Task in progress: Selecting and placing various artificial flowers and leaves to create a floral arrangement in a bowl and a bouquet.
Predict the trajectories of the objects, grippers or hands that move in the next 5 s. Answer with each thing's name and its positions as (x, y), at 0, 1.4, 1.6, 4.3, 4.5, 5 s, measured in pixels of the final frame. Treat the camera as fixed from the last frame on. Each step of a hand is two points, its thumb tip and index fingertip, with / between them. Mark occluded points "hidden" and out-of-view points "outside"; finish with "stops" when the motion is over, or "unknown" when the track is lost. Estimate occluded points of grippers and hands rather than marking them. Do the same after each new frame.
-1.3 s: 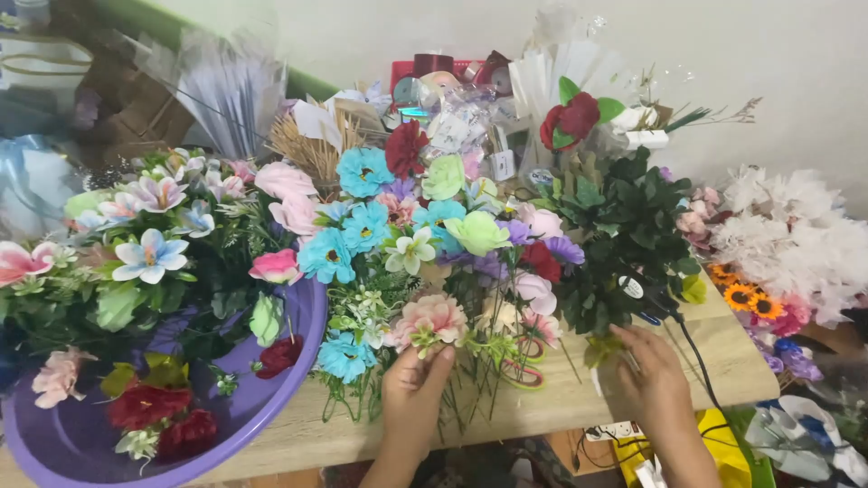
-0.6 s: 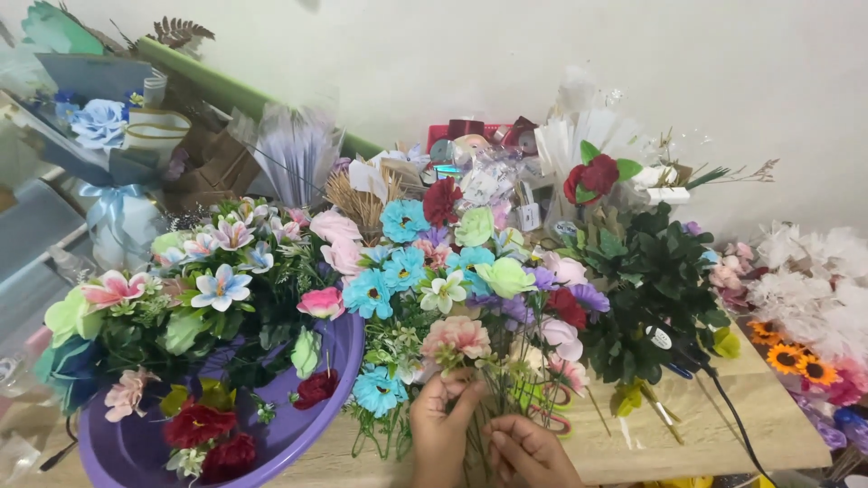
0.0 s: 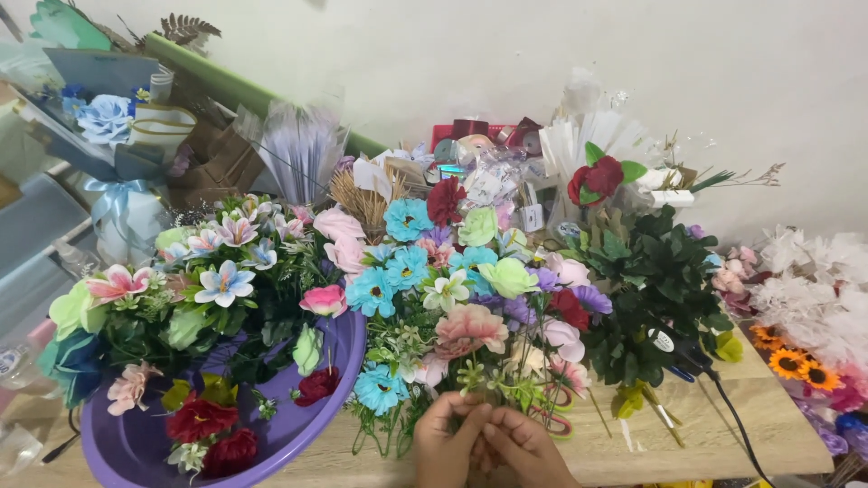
peach-pink flower stem: (469, 329) (522, 216) (519, 226) stops
small pale green bud sprig: (475, 378) hidden (434, 417) hidden hidden hidden
yellow-green leaf piece: (628, 400) (628, 400) (628, 400) (602, 420) (582, 430) (537, 462)
right hand: (484, 427)/(478, 435) (530, 227)/(525, 236) (540, 240)/(546, 251) (603, 434)/(610, 427) (583, 448)/(585, 430) (654, 411)/(655, 398)

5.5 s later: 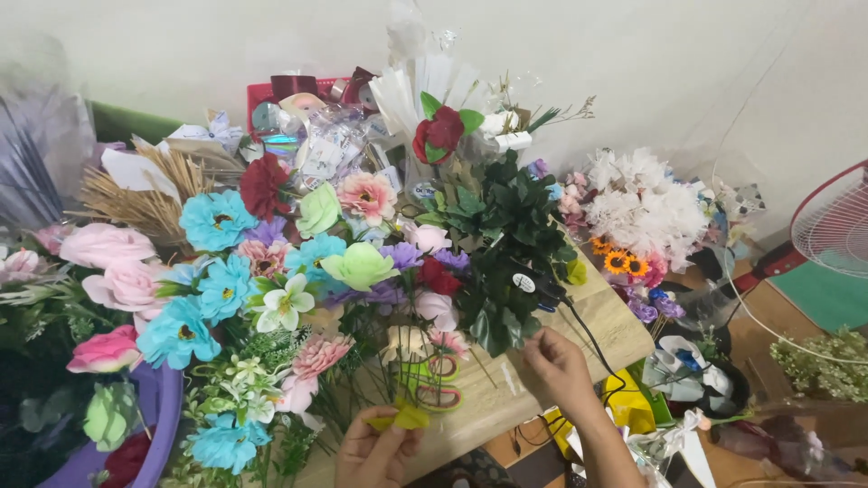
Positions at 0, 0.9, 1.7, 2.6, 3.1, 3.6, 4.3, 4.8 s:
yellow-green leaf piece: (403, 418) (382, 393) (402, 390) (393, 388) (392, 382) (377, 404) (353, 406) (372, 406)
dark green leaf bunch: (499, 309) (451, 380) (450, 372) (424, 387) (409, 382) (410, 386) (400, 386) (409, 378)
left hand: (399, 426)/(394, 416) (396, 394)/(381, 392) (413, 401)/(398, 380) (405, 407)/(388, 383) (405, 401)/(386, 380) (379, 411)/(375, 406) (356, 413)/(358, 415) (378, 415)/(379, 427)
right hand: (526, 348)/(527, 357) (475, 405)/(474, 392) (454, 422)/(456, 397) (446, 438)/(442, 417) (438, 419)/(430, 404) (424, 397)/(445, 400) (412, 411)/(442, 406) (410, 400)/(442, 395)

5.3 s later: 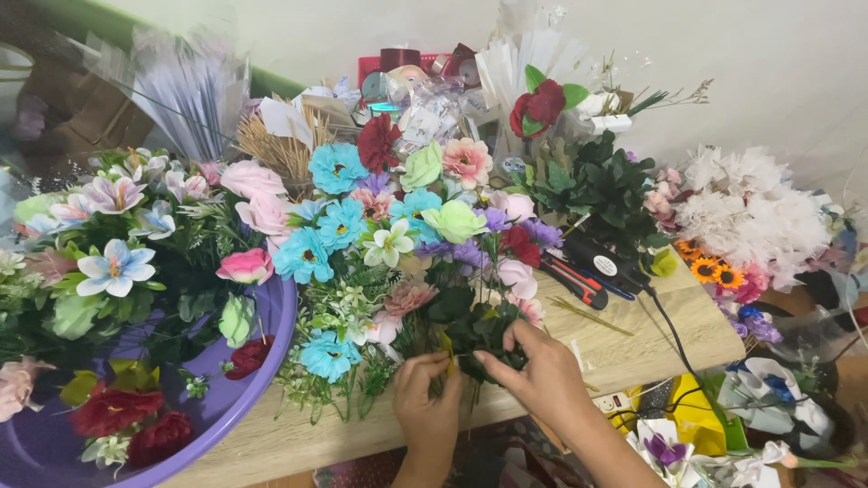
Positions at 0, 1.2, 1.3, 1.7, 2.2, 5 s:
yellow-green leaf piece: (449, 355) (457, 361) (456, 359) (437, 333) (441, 344) hidden
red flower stem with pale buds: (115, 409) (115, 409) (115, 409) (115, 409) (115, 409) (125, 395)
left hand: (457, 364)/(452, 367) (464, 369)/(460, 370) (463, 371)/(461, 370) (434, 362)/(441, 345) (440, 357)/(450, 341) (122, 405)/(126, 396)
right hand: (482, 356)/(512, 356) (483, 357)/(514, 359) (484, 359)/(513, 360) (504, 384)/(499, 354) (516, 377)/(520, 339) unknown

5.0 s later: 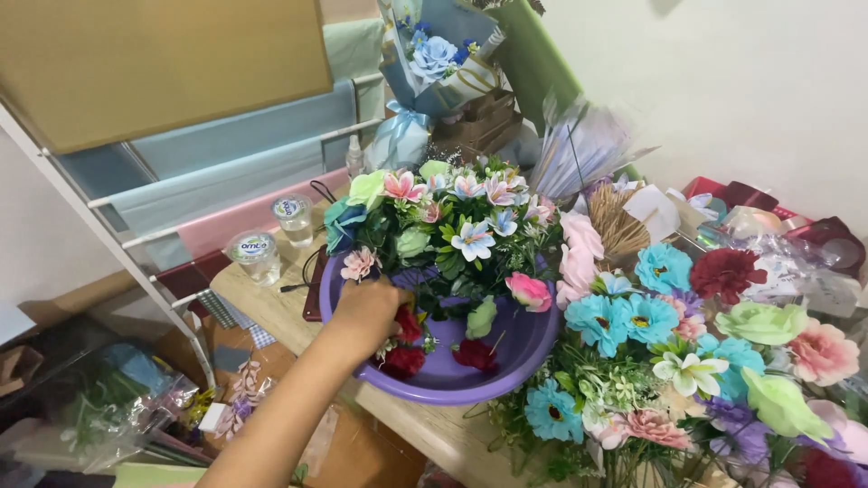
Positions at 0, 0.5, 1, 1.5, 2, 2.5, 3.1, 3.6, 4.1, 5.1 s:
red flower stem with pale buds: (406, 324) (372, 265) (466, 218) (598, 325) (592, 344) (689, 343) (616, 373) (607, 375) (618, 385) (605, 388)
red flower stem with leaves: (403, 361) (410, 295) (423, 261) (533, 353) (529, 370) (453, 273) (483, 302) stops
yellow-green leaf piece: hidden hidden hidden (582, 389) (580, 401) (649, 389) (608, 421) (609, 421) (609, 437) (604, 448)
left hand: (394, 327)/(399, 323) (361, 257)/(363, 265) (402, 261)/(418, 262) (493, 346)/(528, 356) (555, 407)/(559, 380) (462, 310)/(434, 275) (628, 448)/(635, 432) (612, 450)/(582, 395) (616, 452)/(608, 431) (605, 453)/(591, 445)

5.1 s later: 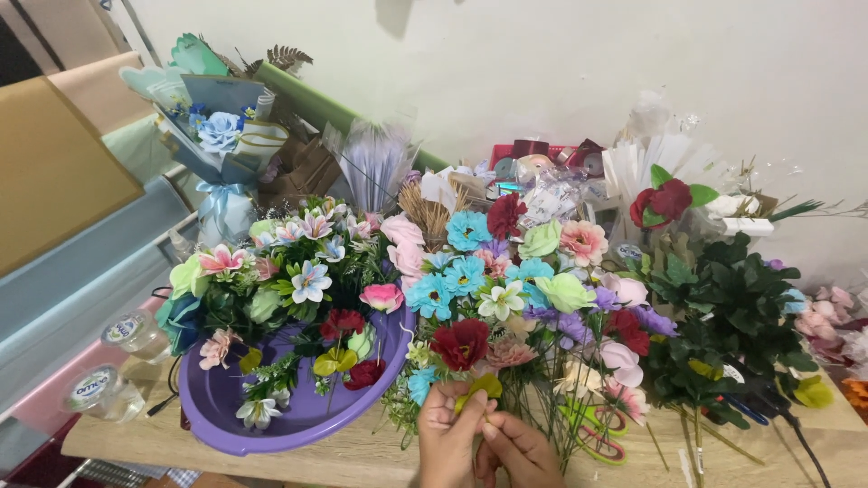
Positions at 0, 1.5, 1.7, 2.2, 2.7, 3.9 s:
red flower stem with pale buds: (460, 343) (466, 371) (463, 369) (441, 364) (443, 363) (427, 352)
yellow-green leaf piece: (479, 390) (499, 405) (495, 403) (487, 399) stops
left hand: (482, 394)/(471, 394) (488, 406)/(489, 411) (484, 410)/(488, 410) (488, 419)/(485, 415) (492, 420)/(490, 417) (482, 419)/(488, 413)
right hand: (484, 428)/(466, 433) (498, 431)/(483, 441) (497, 433)/(483, 439) (499, 438)/(482, 438) (497, 435)/(483, 442) (507, 450)/(490, 459)

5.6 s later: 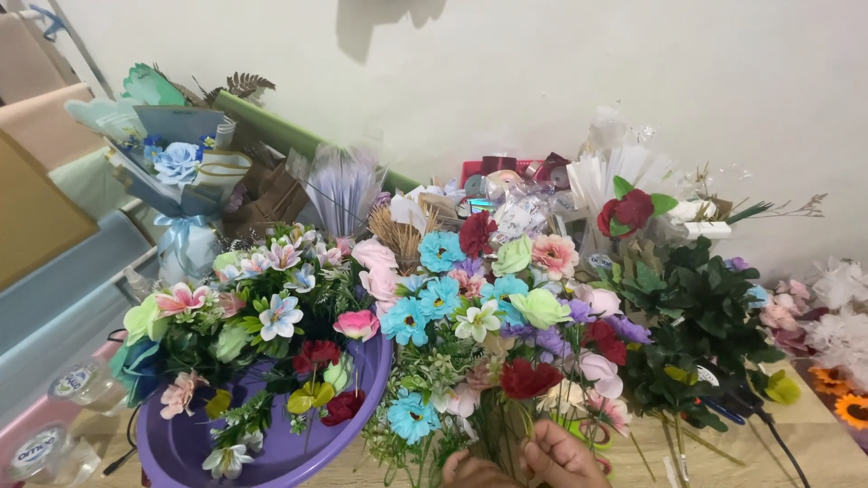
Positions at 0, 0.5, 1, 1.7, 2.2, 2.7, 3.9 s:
red flower stem with pale buds: (529, 378) (540, 367) (724, 297) (775, 351) (740, 355) (656, 362) (574, 380)
yellow-green leaf piece: hidden hidden (473, 485) (559, 428) (616, 452) (620, 457) (630, 458)
right hand: (525, 446)/(530, 450) (528, 436)/(534, 440) (679, 355)/(672, 359) (733, 422)/(730, 407) (712, 422)/(710, 410) (661, 429)/(653, 420) (573, 460)/(577, 480)

